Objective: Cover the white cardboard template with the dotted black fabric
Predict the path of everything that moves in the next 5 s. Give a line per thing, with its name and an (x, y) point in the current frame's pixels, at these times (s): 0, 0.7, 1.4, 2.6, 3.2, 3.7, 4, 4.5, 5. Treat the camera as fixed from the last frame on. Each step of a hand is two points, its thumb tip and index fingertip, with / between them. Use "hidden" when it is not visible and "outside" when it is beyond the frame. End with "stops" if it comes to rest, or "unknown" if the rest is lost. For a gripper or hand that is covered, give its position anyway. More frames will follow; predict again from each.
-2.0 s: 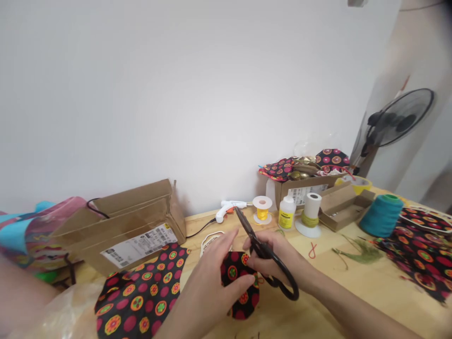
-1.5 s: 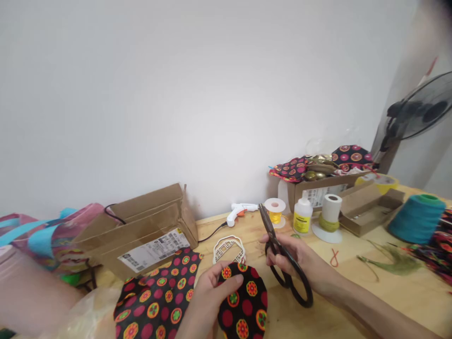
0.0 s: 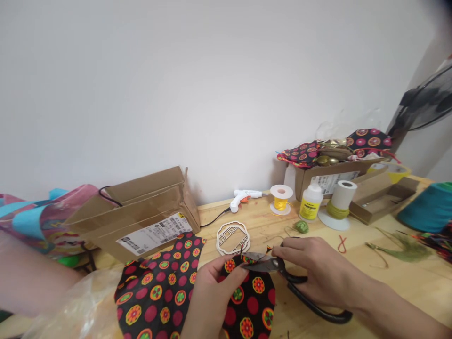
black scissors: (292, 280) (293, 280) (299, 246) (298, 253) (286, 263) (280, 265) (286, 263) (282, 265) (281, 267)
white cardboard template with dotted fabric face: (249, 298) (247, 298) (241, 266) (235, 259) (237, 255) (235, 258) (234, 260) (225, 259) (227, 260)
left hand: (250, 264)/(250, 256) (250, 262)/(250, 256) (240, 255)/(238, 248) (249, 256)/(232, 232) (250, 252)/(233, 233) (247, 253)/(234, 238) (246, 255)/(235, 241) (236, 254)/(222, 237) (237, 255)/(222, 239)
right hand: (294, 273)/(273, 263) (287, 270)/(290, 278) (284, 249)/(282, 247) (276, 257)/(272, 251) (273, 278)/(271, 280) (268, 283)/(268, 280) (272, 274)/(276, 276) (274, 287)/(271, 276) (270, 284)/(275, 283)

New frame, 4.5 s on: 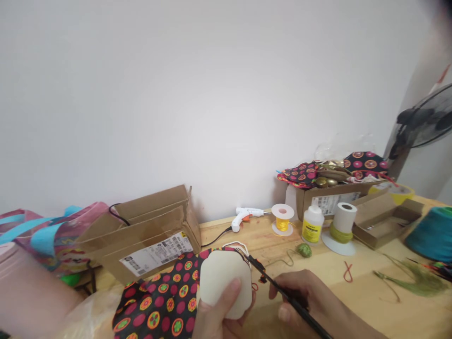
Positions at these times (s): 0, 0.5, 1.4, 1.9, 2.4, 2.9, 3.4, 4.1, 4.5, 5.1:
black scissors: (284, 294) (282, 297) (283, 298) (281, 294) (280, 295) (287, 298) (289, 301) (295, 293) (297, 299) (301, 300)
white cardboard template with dotted fabric face: (226, 284) (227, 285) (226, 285) (225, 285) (226, 286) (235, 288) (240, 290) (235, 289) (239, 291) (240, 293)
left hand: (237, 279)/(223, 260) (238, 280)/(223, 262) (236, 279)/(223, 261) (236, 278)/(223, 261) (238, 280)/(222, 260) (251, 283)/(239, 269) (252, 285)/(249, 279) (251, 285)/(241, 260) (255, 289)/(250, 268) (257, 293)/(254, 279)
right hand: (275, 319)/(273, 306) (271, 315)/(277, 315) (272, 321)/(282, 323) (274, 317)/(280, 312) (274, 326)/(273, 311) (272, 312)/(277, 315) (268, 308)/(280, 315) (293, 312)/(280, 304) (291, 311)/(284, 310) (280, 306)/(296, 309)

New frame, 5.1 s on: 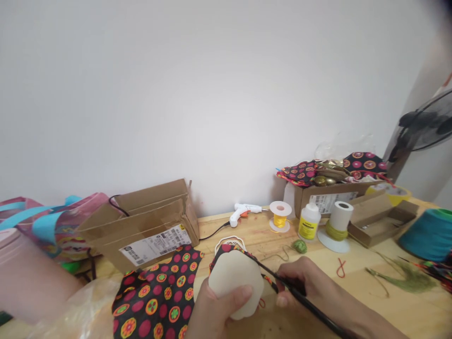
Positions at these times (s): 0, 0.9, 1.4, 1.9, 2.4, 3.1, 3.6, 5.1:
black scissors: (294, 292) (291, 294) (291, 293) (293, 297) (291, 293) (289, 296) (288, 296) (284, 299)
white cardboard template with dotted fabric face: (236, 283) (237, 287) (236, 287) (243, 294) (239, 291) (235, 295) (228, 290) (227, 291)
left hand: (252, 283)/(250, 272) (255, 291)/(254, 275) (252, 290)/(253, 272) (260, 303)/(259, 280) (249, 284)/(246, 272) (242, 278)/(238, 268) (238, 276)/(230, 263) (237, 274)/(233, 266)
right hand: (274, 297)/(289, 301) (274, 299)/(292, 304) (285, 316)/(280, 304) (278, 308)/(290, 305) (274, 304)/(291, 302) (277, 309)/(288, 310) (273, 309)/(292, 309) (281, 317)/(282, 313)

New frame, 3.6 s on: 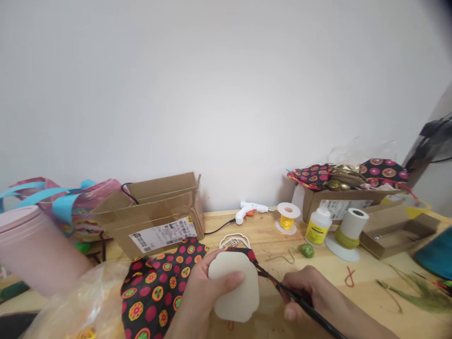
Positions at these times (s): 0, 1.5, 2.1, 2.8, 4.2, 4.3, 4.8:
left hand: (246, 272)/(237, 258) (245, 271)/(240, 262) (247, 271)/(240, 265) (247, 272)/(244, 264) (251, 276)/(248, 267) (252, 278)/(248, 266) (248, 271)/(242, 265)
right hand: (280, 309)/(298, 311) (290, 318)/(288, 314) (275, 316)/(294, 314) (291, 328)/(284, 312) (286, 319)/(293, 315) (281, 311)/(296, 315) (289, 322)/(292, 307)

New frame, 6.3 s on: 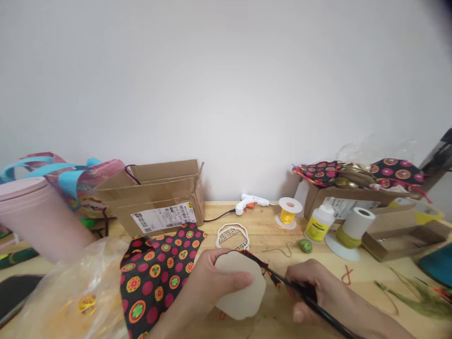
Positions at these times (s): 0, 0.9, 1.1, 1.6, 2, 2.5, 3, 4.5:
black scissors: (301, 293) (306, 298) (306, 300) (307, 301) (307, 303) (318, 290) (315, 266) (292, 254)
white cardboard template with dotted fabric face: (240, 284) (243, 289) (242, 287) (243, 289) (245, 291) (240, 283) (236, 261) (233, 258)
left hand: (256, 277)/(250, 268) (259, 282)/(254, 269) (258, 284)/(252, 267) (260, 286)/(253, 268) (261, 291)/(255, 273) (256, 281)/(251, 265) (249, 265)/(247, 253) (239, 254)/(237, 239)
right hand: (290, 315)/(301, 304) (291, 319)/(302, 303) (302, 338)/(291, 291) (300, 333)/(294, 294) (286, 316)/(303, 309) (311, 313)/(301, 289) (320, 264)/(289, 255) (287, 237)/(274, 238)

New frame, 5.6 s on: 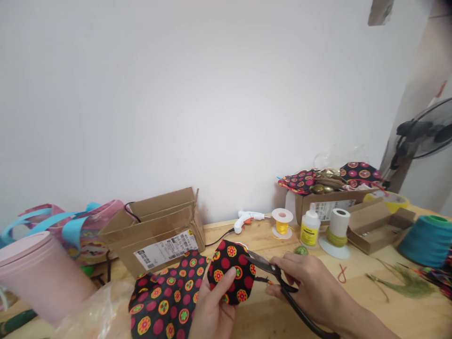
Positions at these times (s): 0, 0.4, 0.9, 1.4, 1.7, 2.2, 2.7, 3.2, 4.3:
black scissors: (285, 287) (286, 287) (288, 287) (289, 283) (291, 284) (292, 302) (291, 275) (281, 272) (286, 271)
white cardboard template with dotted fabric face: (232, 272) (233, 274) (233, 276) (232, 274) (233, 275) (235, 276) (240, 285) (250, 303) (241, 292)
left hand: (234, 270)/(225, 253) (237, 270)/(222, 251) (239, 269)/(223, 250) (238, 268)/(223, 250) (241, 269)/(221, 249) (242, 269)/(227, 252) (243, 276)/(241, 264) (258, 287)/(260, 273) (247, 273)/(239, 257)
right hand: (269, 286)/(273, 275) (271, 285)/(276, 273) (274, 280)/(281, 275) (278, 294)/(285, 280) (282, 301)/(282, 278) (286, 292)/(287, 294) (280, 248)/(271, 257) (270, 298)/(264, 248) (276, 259)/(265, 247)

